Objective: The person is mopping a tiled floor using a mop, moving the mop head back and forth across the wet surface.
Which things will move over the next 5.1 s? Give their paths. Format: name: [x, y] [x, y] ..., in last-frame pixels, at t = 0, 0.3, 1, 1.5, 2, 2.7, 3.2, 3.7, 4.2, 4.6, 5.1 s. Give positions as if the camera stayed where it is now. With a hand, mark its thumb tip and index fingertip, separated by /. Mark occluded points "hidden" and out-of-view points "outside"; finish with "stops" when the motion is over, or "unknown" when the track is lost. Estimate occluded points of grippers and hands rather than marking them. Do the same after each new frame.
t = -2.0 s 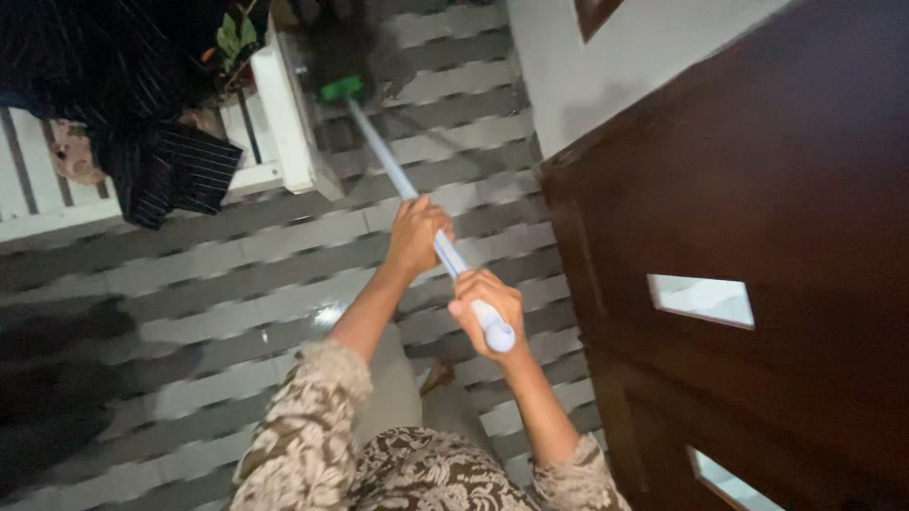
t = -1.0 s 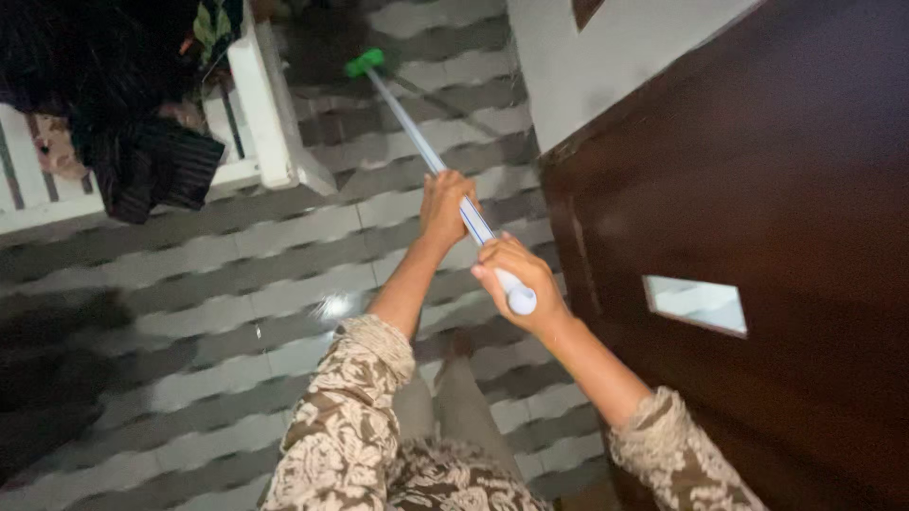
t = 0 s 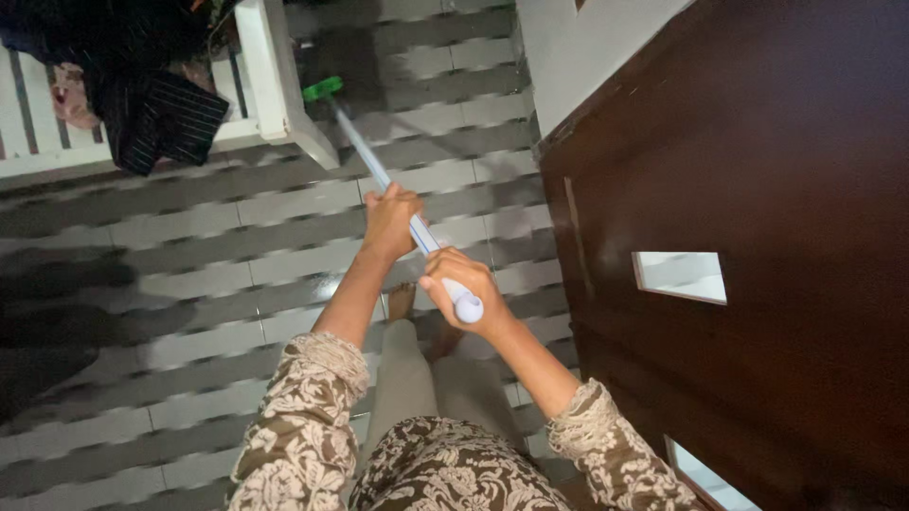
string mop with green clamp and white handle: [376, 170] [415, 183] [482, 263] [357, 325] [491, 362] [322, 476] [143, 490] [181, 304] [138, 363] outside [49, 349]
left hand: [427, 228]/[419, 224] [462, 230]/[456, 227] [498, 313]/[502, 311] [399, 360]/[398, 358] [511, 388]/[511, 386] [369, 468]/[362, 466] [234, 500]/[226, 498] [221, 340]/[233, 323] [182, 388]/[191, 381] outside [121, 366]/[125, 361]
right hand: [424, 280]/[433, 284] [470, 288]/[476, 294] [470, 398]/[476, 408] [365, 481]/[372, 488] outside outside outside [163, 431]/[169, 428] [85, 500]/[97, 503] outside outside/[9, 493]

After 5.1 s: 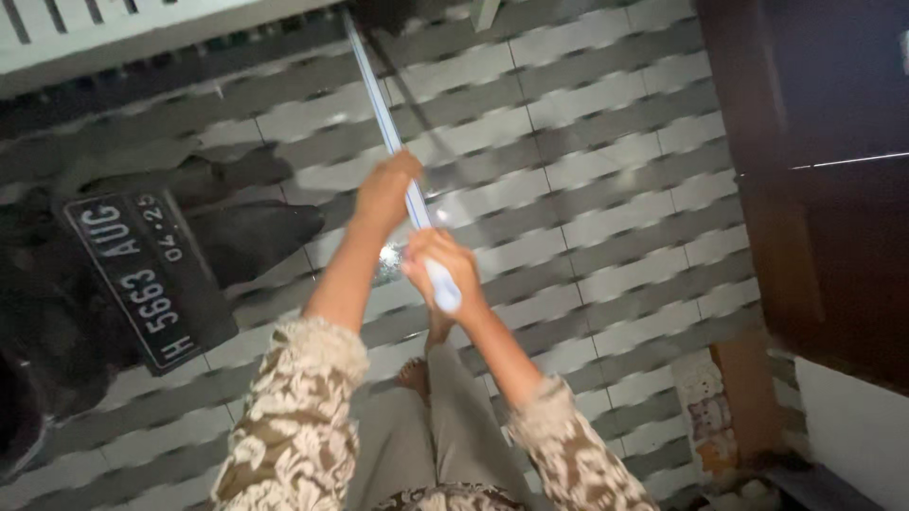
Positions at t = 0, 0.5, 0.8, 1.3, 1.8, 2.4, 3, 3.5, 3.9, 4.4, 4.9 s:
string mop with green clamp and white handle: [389, 135] [361, 133] [253, 131] [134, 139] [359, 166] [442, 253] [303, 277] [518, 283] [583, 134] outside outside
left hand: [410, 184]/[416, 177] [409, 195]/[401, 190] [321, 187]/[312, 187] [249, 187]/[235, 189] [427, 214]/[417, 212] [483, 294]/[479, 290] [371, 288]/[361, 284] [525, 316]/[528, 314] [570, 208]/[564, 202] outside outside
right hand: [404, 265]/[418, 265] [381, 307]/[414, 301] [251, 298]/[293, 291] [197, 255]/[210, 261] [400, 330]/[403, 346] [477, 422]/[481, 435] [374, 419]/[384, 428] [546, 475]/[546, 491] [579, 279]/[579, 293] outside outside

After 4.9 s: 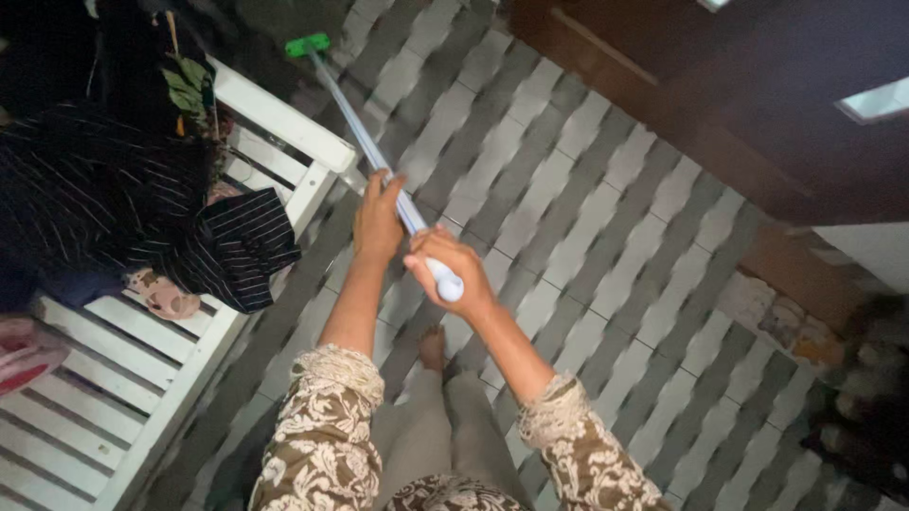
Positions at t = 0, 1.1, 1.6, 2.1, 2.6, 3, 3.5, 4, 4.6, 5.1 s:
string mop with green clamp and white handle: [366, 146] [417, 175] outside [384, 54] [513, 261] [476, 257] [291, 87] [334, 130] [472, 382] [488, 222]
left hand: [394, 212]/[404, 175] [454, 227]/[444, 226] [352, 85]/[364, 55] [405, 149]/[418, 128] [520, 311]/[520, 310] [484, 317]/[479, 312] [327, 156]/[327, 150] [362, 199]/[373, 169] [509, 402]/[499, 398] [482, 269]/[485, 254]
right hand: [409, 263]/[419, 266] [431, 310]/[439, 323] [319, 80]/[334, 82] [368, 168]/[381, 166] [479, 408]/[488, 416] [426, 400]/[439, 414] [267, 216]/[283, 217] [338, 252]/[349, 253] outside [481, 368]/[484, 378]

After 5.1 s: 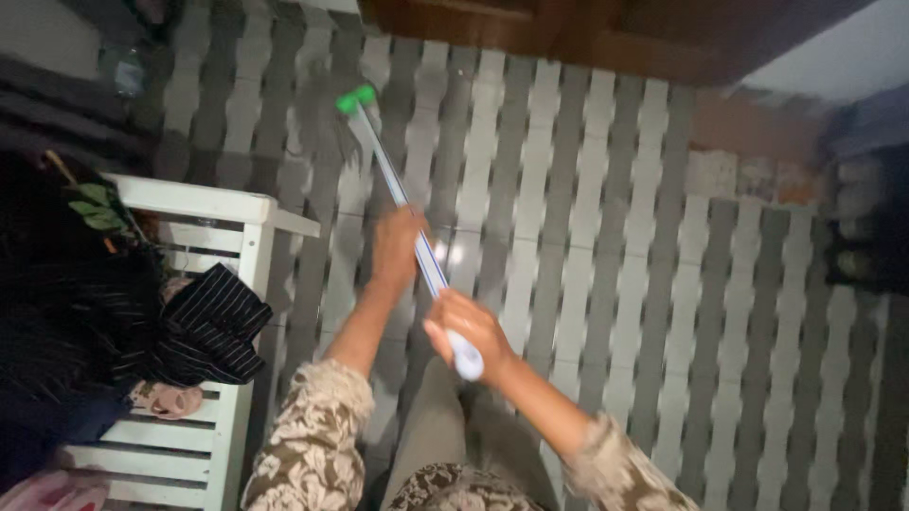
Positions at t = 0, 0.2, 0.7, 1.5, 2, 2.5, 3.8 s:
string mop with green clamp and white handle: [398, 196] [398, 149] [527, 191] [599, 231] [359, 191] [329, 187] [468, 202]
left hand: [427, 243]/[423, 229] [413, 205]/[417, 180] [526, 238]/[538, 232] [575, 272]/[581, 274] [369, 235]/[372, 237] [361, 233]/[370, 217] [475, 254]/[479, 248]
right hand: [431, 322]/[437, 329] [424, 266]/[436, 263] [569, 319]/[578, 321] [567, 353]/[580, 364] [333, 329]/[349, 329] [366, 306]/[374, 302] [435, 314]/[445, 321]

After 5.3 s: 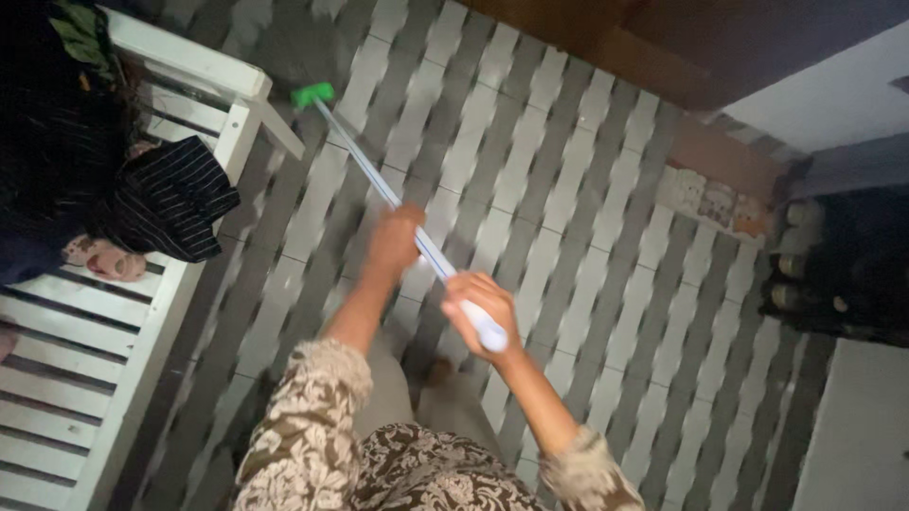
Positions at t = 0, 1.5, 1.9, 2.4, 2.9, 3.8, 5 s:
string mop with green clamp and white handle: [384, 190] [283, 24] [391, 182] [483, 256] [434, 126] [518, 375] [489, 143]
left hand: [426, 233]/[420, 226] [316, 93]/[324, 81] [424, 233]/[429, 222] [517, 313]/[519, 305] [438, 201]/[451, 178] [552, 392]/[541, 390] [474, 208]/[485, 182]
right hand: [446, 307]/[453, 304] [311, 103]/[317, 97] [447, 291]/[450, 289] [549, 385]/[552, 390] [444, 222]/[449, 210] outside [479, 218]/[487, 213]

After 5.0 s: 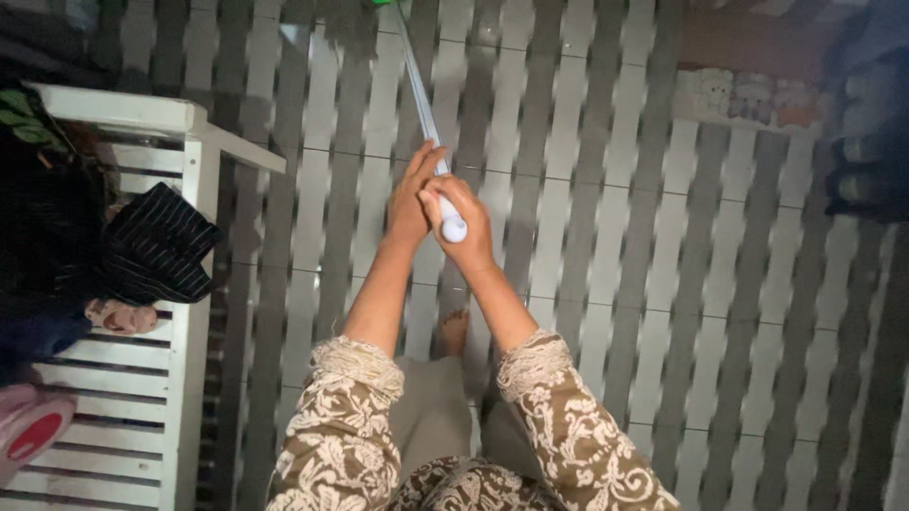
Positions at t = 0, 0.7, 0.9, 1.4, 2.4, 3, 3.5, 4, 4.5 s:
string mop with green clamp and white handle: [423, 109] [541, 351] [563, 368] [507, 196] [737, 140] [657, 118] [440, 94] [459, 135] [700, 240]
left hand: [436, 182]/[440, 151] [577, 362]/[565, 359] [592, 380]/[580, 381] [513, 244]/[519, 230] [707, 192]/[723, 186] [616, 174]/[622, 172] [440, 151]/[446, 145] [467, 194]/[477, 180] [674, 301]/[684, 284]
right hand: [424, 197]/[432, 190] [615, 510]/outside outside [518, 354]/[535, 356] [753, 262]/[760, 257] [605, 229]/[614, 223] [427, 226]/[430, 213] [511, 268]/[508, 260] [718, 404]/[722, 395]

